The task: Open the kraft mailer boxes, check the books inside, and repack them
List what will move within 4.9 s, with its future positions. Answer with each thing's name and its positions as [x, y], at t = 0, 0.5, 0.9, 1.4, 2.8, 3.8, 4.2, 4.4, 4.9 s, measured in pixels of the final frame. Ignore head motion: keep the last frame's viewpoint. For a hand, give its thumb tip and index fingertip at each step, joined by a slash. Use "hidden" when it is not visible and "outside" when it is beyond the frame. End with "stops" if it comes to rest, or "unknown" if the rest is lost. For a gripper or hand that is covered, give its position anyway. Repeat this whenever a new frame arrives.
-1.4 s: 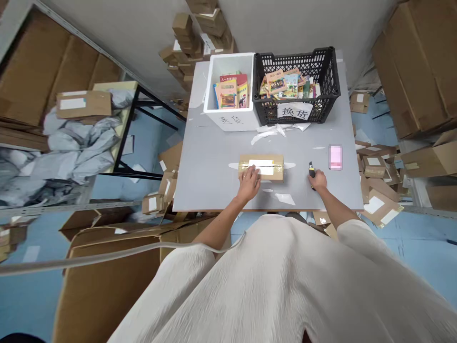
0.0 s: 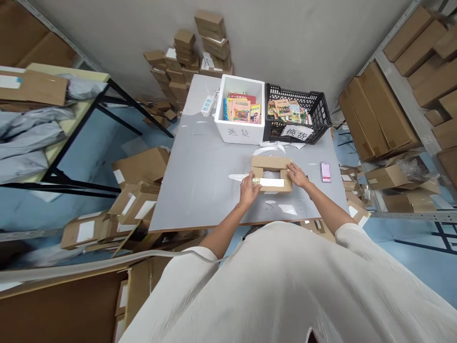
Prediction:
pale pink plastic-wrapped packet: [271, 175] [271, 175] [271, 175] [271, 175] [261, 180] [264, 179] [263, 179] [263, 179] [312, 151]
left hand: [260, 185]/[254, 170] [255, 183]/[257, 177] [258, 200]/[266, 186] [257, 197]/[251, 180] [261, 196]/[258, 167] [261, 199]/[259, 167] [260, 198]/[258, 167] [260, 197]/[258, 167] [256, 195]/[256, 167]
right hand: [286, 170]/[286, 166] [283, 170]/[284, 168] [280, 178]/[283, 168] [275, 179]/[282, 166] [274, 184]/[271, 184] [266, 187]/[261, 187] [269, 189]/[268, 190] [273, 182]/[271, 186] [311, 152]/[314, 152]

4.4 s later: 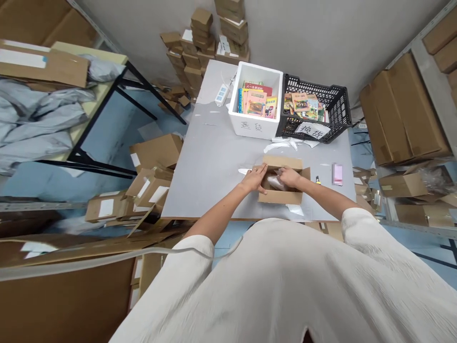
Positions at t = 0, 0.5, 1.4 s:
pale pink plastic-wrapped packet: [277, 181] [328, 155] [322, 184]
right hand: [282, 181]/[280, 184] [326, 153]/[329, 154] [311, 187]/[309, 183]

